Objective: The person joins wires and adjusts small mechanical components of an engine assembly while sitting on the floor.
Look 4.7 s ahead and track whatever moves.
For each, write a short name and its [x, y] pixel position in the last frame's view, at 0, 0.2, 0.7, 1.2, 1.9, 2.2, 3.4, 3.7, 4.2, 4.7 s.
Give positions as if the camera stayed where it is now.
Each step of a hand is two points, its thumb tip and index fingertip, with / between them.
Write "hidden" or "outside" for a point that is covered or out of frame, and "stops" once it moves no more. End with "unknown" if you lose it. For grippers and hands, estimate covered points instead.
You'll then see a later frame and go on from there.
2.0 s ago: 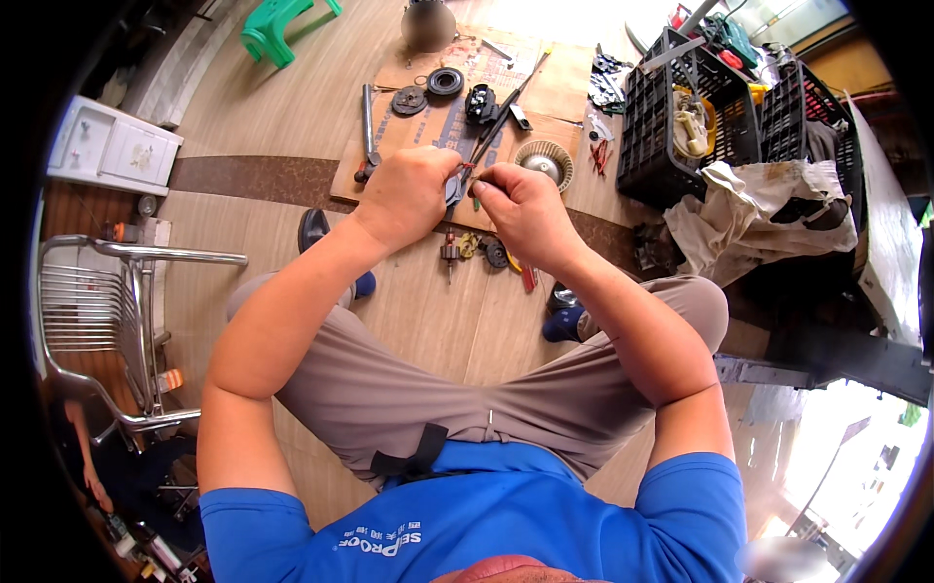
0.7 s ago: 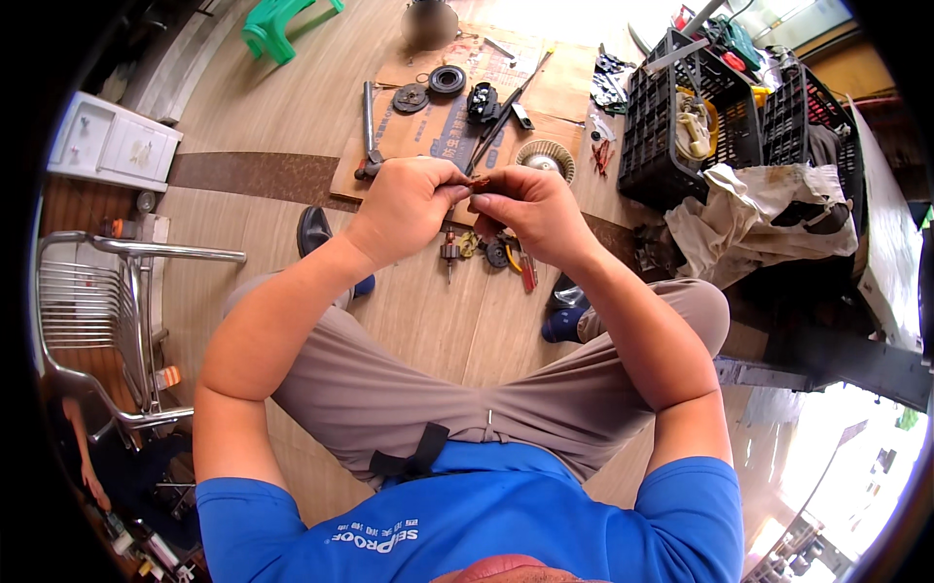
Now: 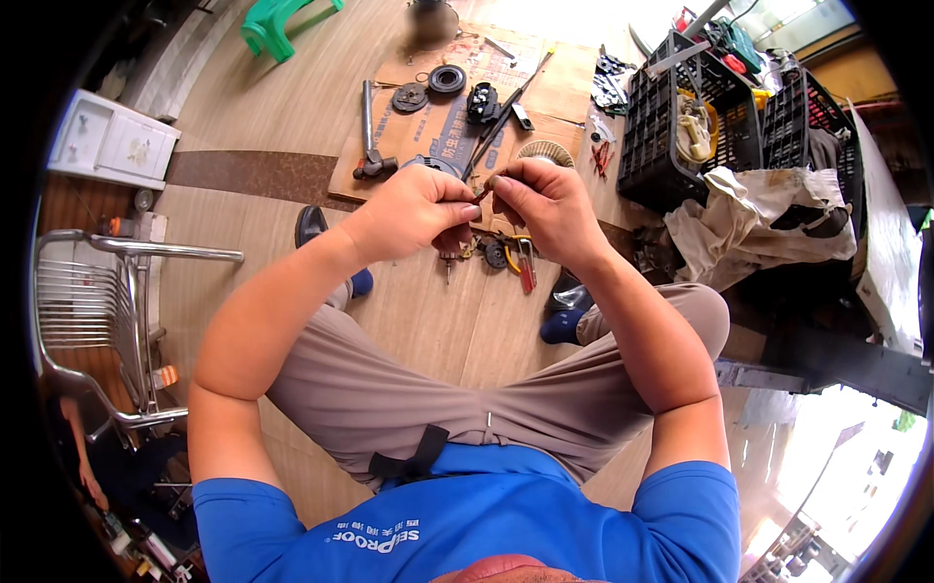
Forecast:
copper wire bundle: [485, 191] [482, 183] [496, 187] [486, 178] [492, 181] [488, 180] [500, 186] [497, 164] [500, 182] [495, 183]
left hand: [474, 209]/[479, 220] [462, 200]/[460, 200] [481, 199]/[488, 219] [470, 197]/[462, 197] [478, 199]/[474, 203] [471, 197]/[467, 195] [487, 197]/[489, 223] [480, 186]/[487, 202] [490, 202]/[486, 203] [484, 204]/[478, 207]
right hand: [496, 182]/[489, 189] [495, 174]/[489, 186] [504, 172]/[496, 177] [497, 172]/[490, 183] [507, 164]/[499, 176] [503, 168]/[496, 180] [518, 165]/[504, 178] [526, 156]/[499, 158] [516, 163]/[500, 174] [504, 167]/[495, 184]

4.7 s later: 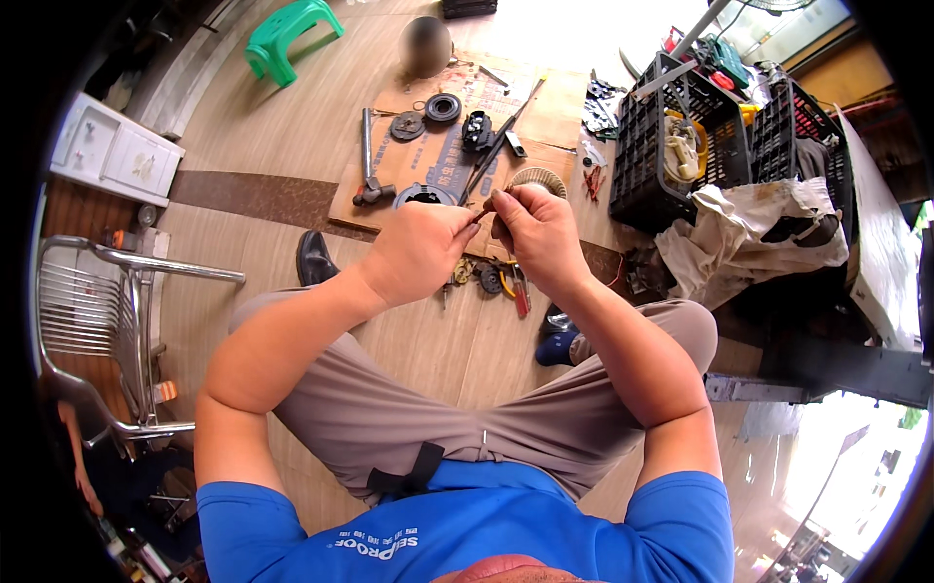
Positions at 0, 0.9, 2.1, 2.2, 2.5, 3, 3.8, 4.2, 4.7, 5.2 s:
left hand: [476, 230]/[471, 232] [478, 221]/[476, 232] [486, 220]/[494, 223] [486, 222]/[495, 229] [470, 208]/[494, 235] [470, 230]/[475, 259] [471, 223]/[496, 239] [470, 225]/[471, 230] [474, 226]/[482, 239] [468, 222]/[471, 239]
right hand: [494, 195]/[486, 210] [503, 188]/[498, 208] [511, 180]/[504, 196] [512, 180]/[505, 195] [508, 183]/[500, 195] [503, 193]/[497, 204] [499, 197]/[493, 204] [493, 195]/[489, 210] [500, 194]/[485, 198] [487, 201]/[479, 202]

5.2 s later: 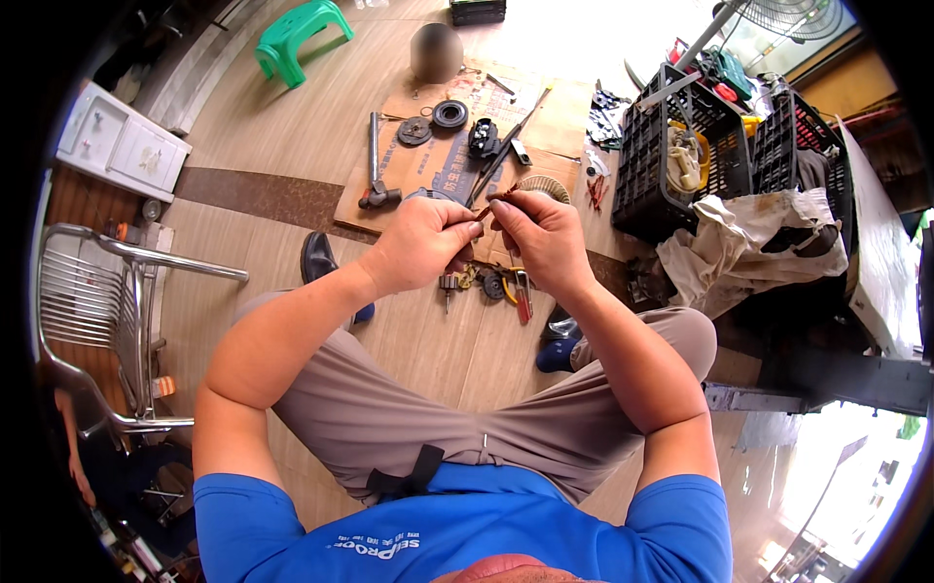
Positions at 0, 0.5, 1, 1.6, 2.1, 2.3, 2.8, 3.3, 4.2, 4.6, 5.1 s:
copper wire bundle: [486, 210] [488, 212] [485, 215] [494, 217] [491, 210] [497, 213] [491, 207] [497, 212] [492, 202] [501, 202] [511, 198]
left hand: [476, 225]/[479, 242] [477, 231]/[490, 250] [471, 228]/[470, 226] [486, 233]/[490, 248] [474, 227]/[470, 223] [485, 232]/[484, 239] [465, 224]/[468, 220] [479, 204]/[466, 216] [473, 217]/[469, 223] [474, 222]/[469, 215] [486, 227]/[478, 252]
right hand: [496, 205]/[488, 206] [495, 207]/[481, 217] [495, 207]/[493, 218] [499, 208]/[493, 216] [500, 203]/[493, 218] [509, 199]/[498, 210] [502, 200]/[496, 220] [497, 221]/[502, 218] [497, 209]/[497, 200] [490, 216]/[484, 213] [500, 218]/[490, 216]

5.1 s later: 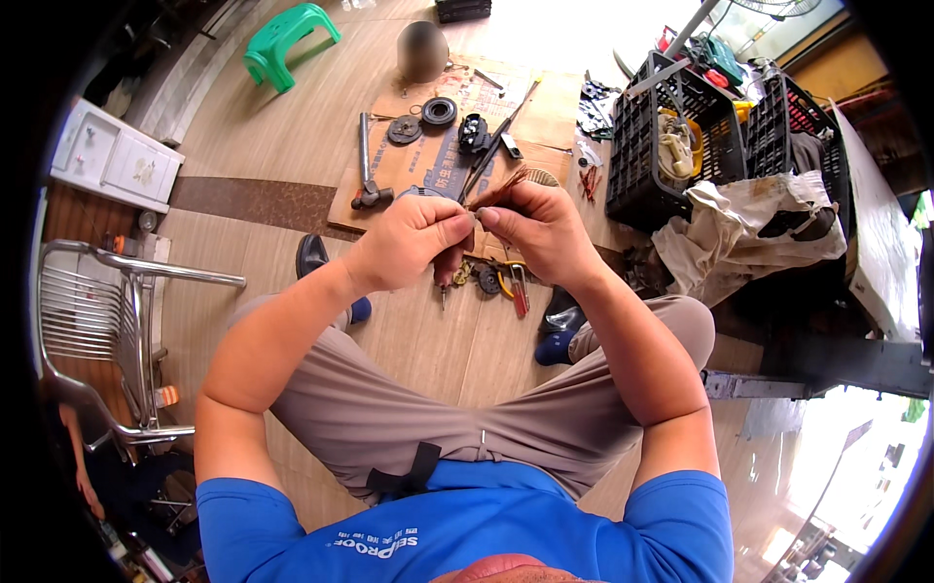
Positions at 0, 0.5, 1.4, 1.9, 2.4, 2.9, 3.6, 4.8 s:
copper wire bundle: [493, 192] [481, 198] [492, 192] [486, 201] [489, 195] [492, 194] [493, 197] [475, 205]
left hand: [469, 222]/[463, 248] [463, 227]/[455, 222] [467, 224]/[462, 224] [464, 229]/[454, 231] [466, 223]/[458, 216] [466, 223]/[465, 243] [466, 223]/[452, 224] [469, 224]/[456, 219]

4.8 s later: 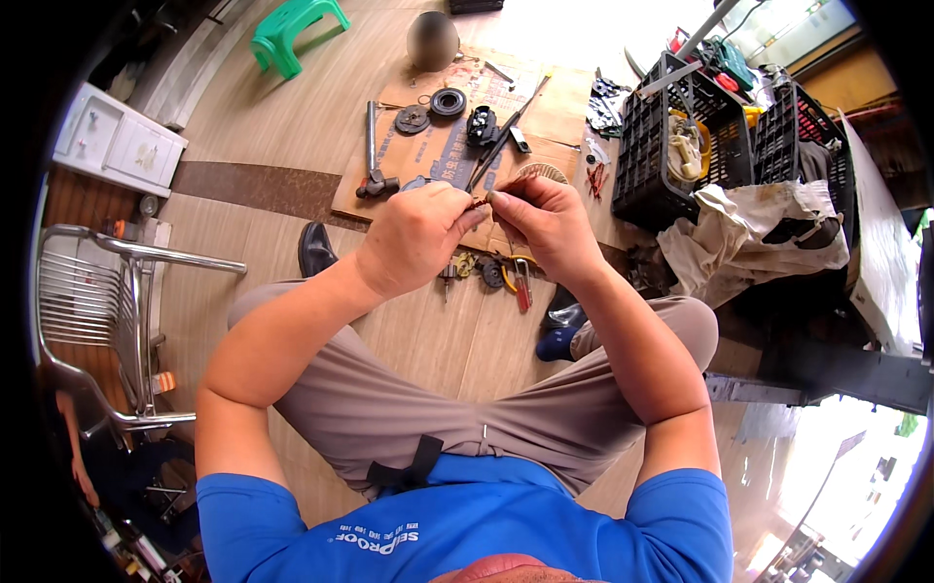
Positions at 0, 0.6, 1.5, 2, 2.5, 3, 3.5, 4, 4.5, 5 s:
left hand: [480, 217]/[466, 211] [479, 223]/[465, 255] [467, 231]/[462, 251] [455, 212]/[447, 212] [463, 221]/[461, 236] [461, 216]/[448, 228] [462, 217]/[461, 204] [462, 217]/[462, 216] [460, 211]/[458, 209] [454, 211]/[443, 218]
right hand: [495, 198]/[487, 197] [490, 212]/[481, 207] [480, 215]/[471, 210] [479, 202]/[470, 201] [482, 203]/[476, 203] [485, 206]/[476, 200] [484, 196]/[475, 198] [486, 209]/[471, 198] [476, 215]/[467, 204] [471, 208]/[470, 211]

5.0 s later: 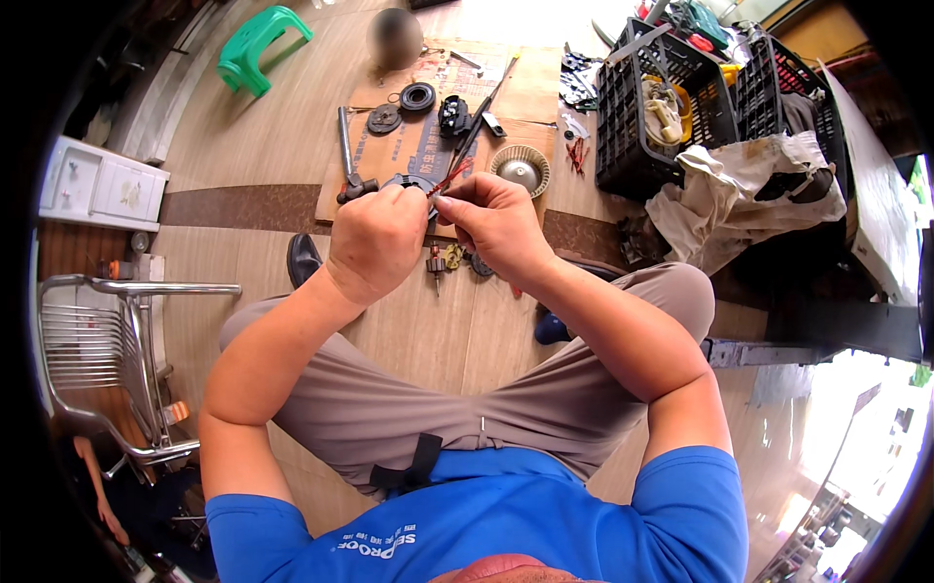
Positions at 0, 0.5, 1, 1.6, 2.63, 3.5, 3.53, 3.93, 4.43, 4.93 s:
copper wire bundle: [448, 179] [466, 190] [456, 185] stops
left hand: [421, 205]/[411, 213] [429, 215]/[436, 242] [432, 216]/[425, 210] [430, 213]/[429, 202] [431, 212]/[424, 212] [429, 215]/[424, 211] [429, 216]/[426, 214] [434, 224]/[439, 214] [434, 215]/[436, 214] [433, 213]/[427, 206]

